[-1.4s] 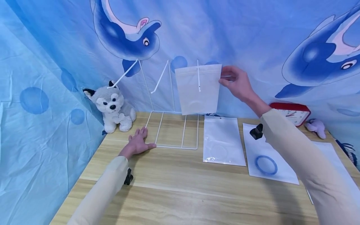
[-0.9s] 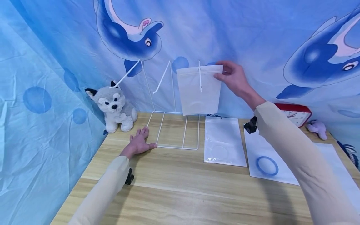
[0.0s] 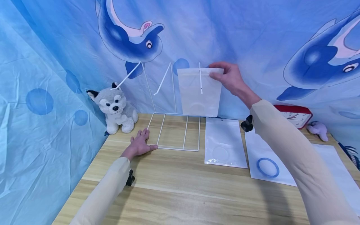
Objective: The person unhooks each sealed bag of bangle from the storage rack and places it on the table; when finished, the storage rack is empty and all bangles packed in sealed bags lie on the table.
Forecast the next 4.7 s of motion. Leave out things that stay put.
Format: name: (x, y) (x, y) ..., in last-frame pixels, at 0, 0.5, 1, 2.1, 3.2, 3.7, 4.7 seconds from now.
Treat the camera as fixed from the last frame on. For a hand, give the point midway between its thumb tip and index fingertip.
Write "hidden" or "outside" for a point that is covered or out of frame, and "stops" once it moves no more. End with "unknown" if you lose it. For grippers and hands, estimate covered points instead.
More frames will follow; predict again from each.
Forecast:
white sealed bag with a pale bangle: (200, 92) (201, 92) (200, 97) (202, 107) (203, 117) (203, 122) (205, 143)
right hand: (207, 68) (207, 68) (207, 72) (209, 82) (212, 90) (214, 92) (216, 119)

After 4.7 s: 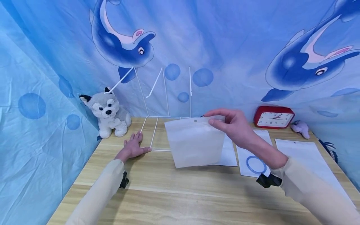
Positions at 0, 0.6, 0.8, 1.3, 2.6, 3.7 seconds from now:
white sealed bag with a pale bangle: (195, 142) (188, 166) (183, 174) (174, 183) (172, 186) (171, 187)
right hand: (205, 119) (198, 144) (193, 153) (183, 153) (179, 152) (180, 155)

